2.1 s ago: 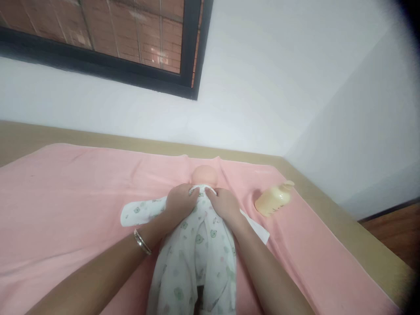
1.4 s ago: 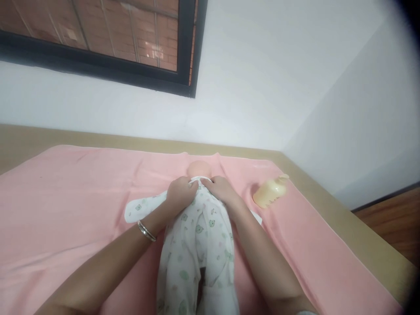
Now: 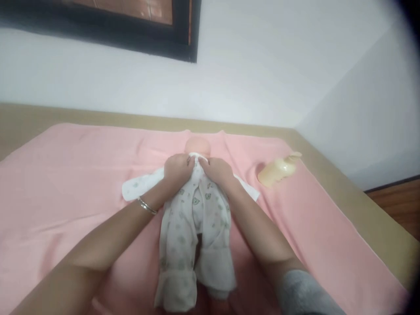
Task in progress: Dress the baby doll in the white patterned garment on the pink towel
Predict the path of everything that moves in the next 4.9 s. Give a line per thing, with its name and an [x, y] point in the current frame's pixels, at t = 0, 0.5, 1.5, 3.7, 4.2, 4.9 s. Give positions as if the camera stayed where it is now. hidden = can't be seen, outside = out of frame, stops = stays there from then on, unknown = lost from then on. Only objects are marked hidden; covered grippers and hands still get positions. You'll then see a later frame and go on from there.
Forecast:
baby doll in white patterned garment: [197, 199] [199, 199] [195, 197] [192, 187] [193, 183] [192, 182]

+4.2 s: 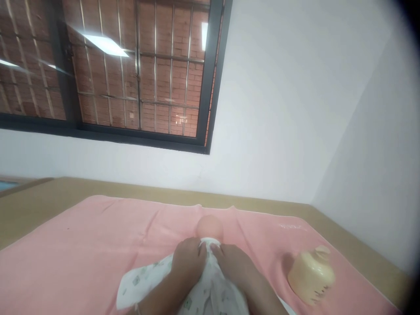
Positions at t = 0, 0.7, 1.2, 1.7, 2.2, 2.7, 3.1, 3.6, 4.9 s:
baby doll in white patterned garment: [210, 281] [208, 279] [207, 280] [209, 285] [212, 300] [213, 308] [214, 306] [213, 305] [214, 311]

